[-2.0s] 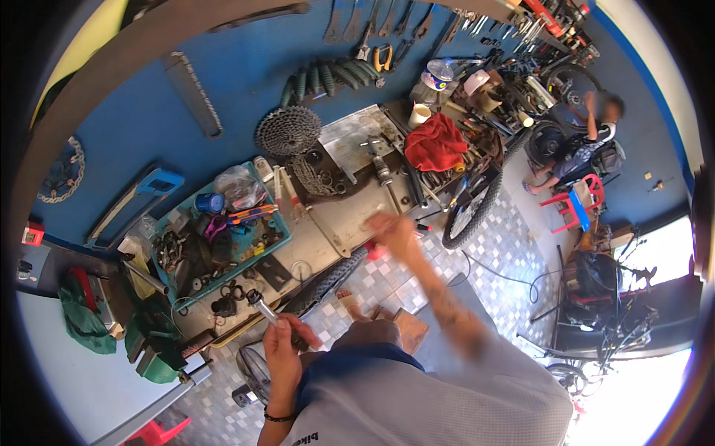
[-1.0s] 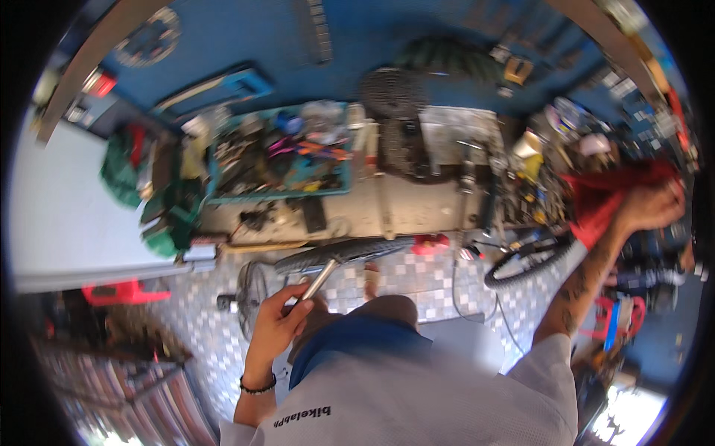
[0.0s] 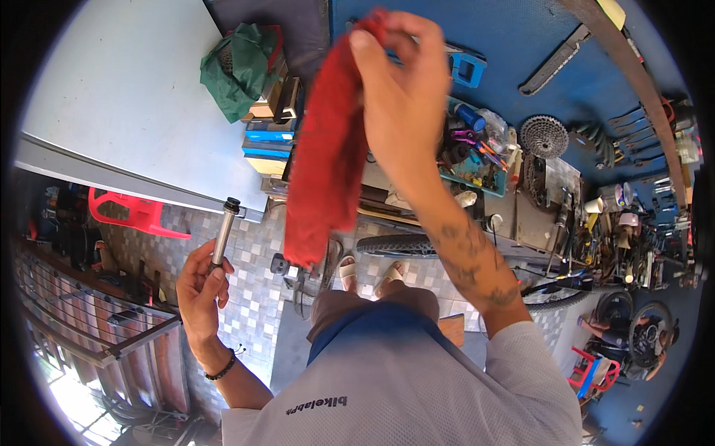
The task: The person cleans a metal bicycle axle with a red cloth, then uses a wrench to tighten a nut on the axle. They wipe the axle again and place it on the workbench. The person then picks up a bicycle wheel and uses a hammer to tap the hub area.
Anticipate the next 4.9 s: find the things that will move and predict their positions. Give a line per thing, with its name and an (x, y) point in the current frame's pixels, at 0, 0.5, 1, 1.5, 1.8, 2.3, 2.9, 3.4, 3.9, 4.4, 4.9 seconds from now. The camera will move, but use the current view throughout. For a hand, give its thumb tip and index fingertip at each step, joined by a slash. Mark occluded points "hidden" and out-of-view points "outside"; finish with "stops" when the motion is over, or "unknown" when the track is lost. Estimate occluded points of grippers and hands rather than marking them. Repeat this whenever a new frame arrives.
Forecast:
metal bicycle axle: (222, 237) (291, 153) (314, 125) (314, 122) (313, 126) (325, 124) (324, 126) (321, 131) (328, 128) (320, 126) (321, 128)
red cloth: (330, 151) (324, 143) (324, 141) (321, 127) (321, 124) (306, 138) stops
dark metal vise handle: hidden hidden hidden hidden hidden (346, 196) (335, 216) (357, 244) (367, 229) (347, 221) (318, 220)
left hand: (220, 269)/(217, 243) (280, 158)/(286, 144) (315, 125)/(314, 112) (315, 134)/(303, 118) (312, 137)/(295, 119) (322, 136)/(304, 121) (324, 140)/(313, 125) (326, 146)/(315, 127) (337, 145)/(326, 130) stops
right hand: (360, 53)/(381, 34) (338, 164)/(347, 137) (330, 165)/(344, 146) (328, 169)/(340, 151) (333, 175)/(348, 154) (327, 199)/(326, 193) (322, 219)/(319, 216) (322, 225)/(325, 219) (340, 217)/(332, 217) (344, 220)/(331, 221) (317, 223)/(311, 218)

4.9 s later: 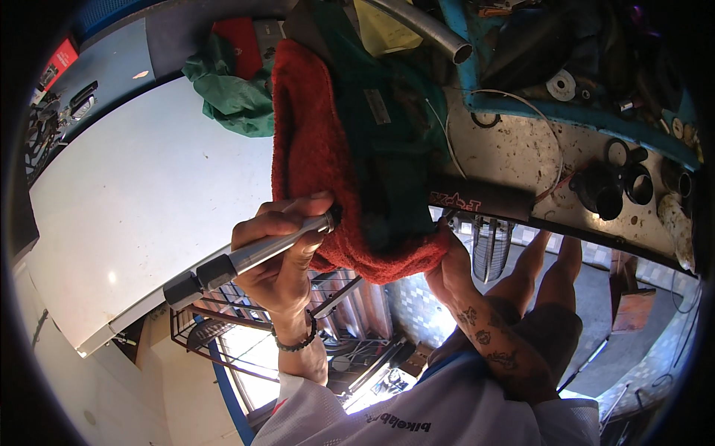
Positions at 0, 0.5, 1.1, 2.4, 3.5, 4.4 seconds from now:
left hand: (318, 234)/(285, 216) (319, 235)/(285, 219) (315, 235)/(280, 217) (198, 300)/(194, 249) (270, 294)/(290, 281) (371, 406)/(393, 375)
right hand: (445, 223)/(431, 224) (438, 231)/(457, 208) (430, 231)/(440, 214) (418, 234)/(433, 210) unknown

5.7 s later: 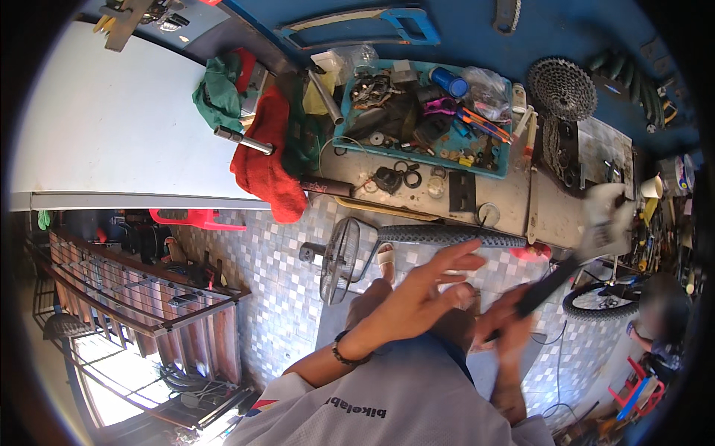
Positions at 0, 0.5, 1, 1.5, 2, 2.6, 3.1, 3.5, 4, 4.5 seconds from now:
metal bicycle axle: (244, 140) (244, 140) (251, 140) (253, 140) (248, 143) (245, 141) (251, 140) (257, 133) (247, 137) (264, 131)
adjustable wrench with black handle: (562, 273) (230, 232) (216, 206) (224, 193) (231, 190) (289, 141) (191, 196) (267, 95) (260, 133) (263, 132)
left hand: (452, 283)/(462, 259) (224, 191)/(242, 207) (222, 169)/(234, 195) (230, 166)/(240, 193) (229, 164)/(244, 185) (254, 130)/(265, 125) (190, 173)/(202, 162) (274, 105)/(269, 95) (245, 122)/(243, 114) (309, 216)/(302, 198)
right hand: (507, 309)/(501, 303) (292, 205)/(298, 181) (265, 154)/(266, 140) (266, 156)/(267, 142) (266, 158)/(264, 143) (284, 162)/(284, 148) (259, 156)/(260, 140) (268, 146)/(269, 133) (262, 139)/(261, 129) (261, 122)/(268, 108)

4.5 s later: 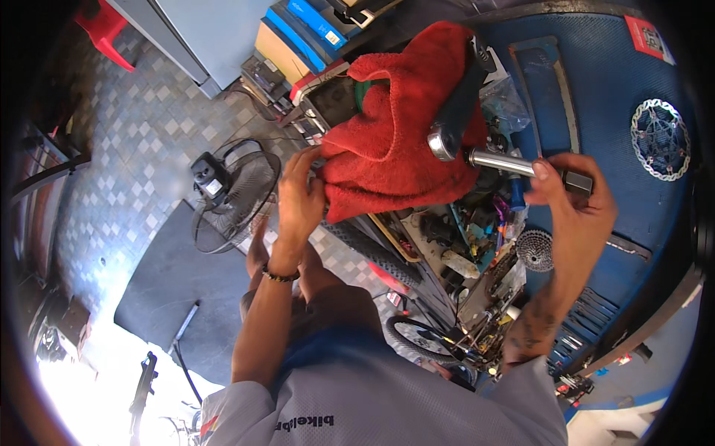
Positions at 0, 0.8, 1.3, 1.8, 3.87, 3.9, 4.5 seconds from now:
metal bicycle axle: (527, 169) (520, 166) (541, 267) (525, 376) (515, 391) stops
small black ring nut: hidden hidden (479, 253) (496, 364) (510, 381) stops
left hand: (310, 181)/(320, 151) (383, 222)/(381, 218) (449, 285)/(459, 242) (464, 356)/(489, 337) (493, 376)/(500, 369) stops
right hand: (538, 160)/(549, 157) (539, 181)/(545, 164) (545, 281)/(563, 260) (508, 367)/(519, 346) (495, 388)/(499, 383) stops

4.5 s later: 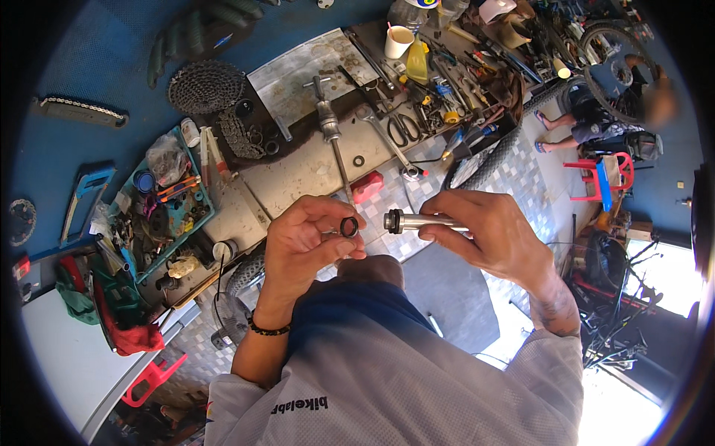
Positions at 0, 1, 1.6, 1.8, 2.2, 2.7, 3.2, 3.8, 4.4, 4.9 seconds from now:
metal bicycle axle: (431, 222) (424, 272) (389, 261) (384, 262) (381, 262) (380, 263) (377, 259) (373, 253) (377, 257) (377, 260)
small black ring nut: (349, 226) hidden (271, 148) stops
left hand: (349, 242)/(344, 211) (304, 132)/(306, 118) (360, 268)/(365, 244) (354, 267)/(355, 246) (357, 263)/(357, 248) (351, 261)/(354, 248) (333, 253)/(336, 242) (322, 247)/(327, 238) (329, 252)/(334, 244) (330, 252)/(335, 244)
right hand: (428, 235)/(433, 215) (422, 279)/(423, 270) (386, 270)/(388, 256) (381, 270)/(385, 256) (388, 278)/(392, 270) (387, 270)/(391, 271) (404, 263)/(401, 267) (399, 254)/(394, 250) (398, 263)/(396, 256) (397, 264)/(398, 254)

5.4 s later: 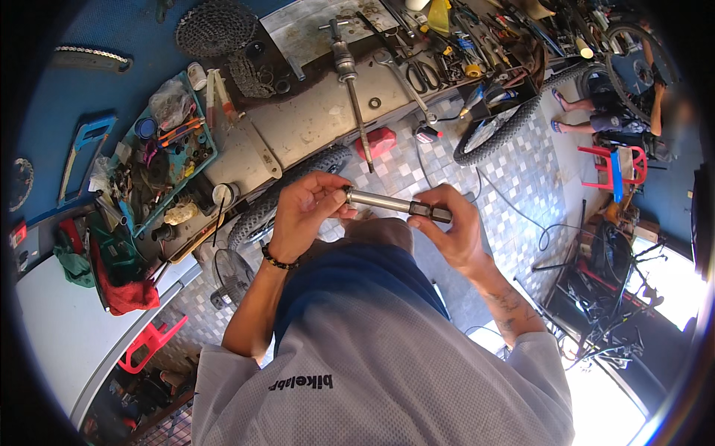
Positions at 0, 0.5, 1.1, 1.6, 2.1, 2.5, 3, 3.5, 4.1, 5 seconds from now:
metal bicycle axle: (397, 205) (389, 204) (357, 242) (381, 196) (401, 163) (404, 159) stops
left hand: (341, 194)/(346, 184) (339, 195)/(344, 184) (310, 247)/(309, 226) (335, 207)/(332, 211) (353, 184)/(364, 196) (361, 173)/(361, 181) (357, 169)/(358, 178) (352, 164)/(364, 184) (354, 169)/(370, 192) (352, 168)/(363, 182)
right hand: (417, 208)/(417, 202) (421, 200)/(405, 208) (389, 236)/(374, 248) (411, 198)/(401, 176) (430, 159)/(420, 142) (424, 144)/(432, 163) (424, 143)/(426, 155) (426, 146)/(420, 135) (426, 145)/(418, 134) (427, 135)/(425, 148)

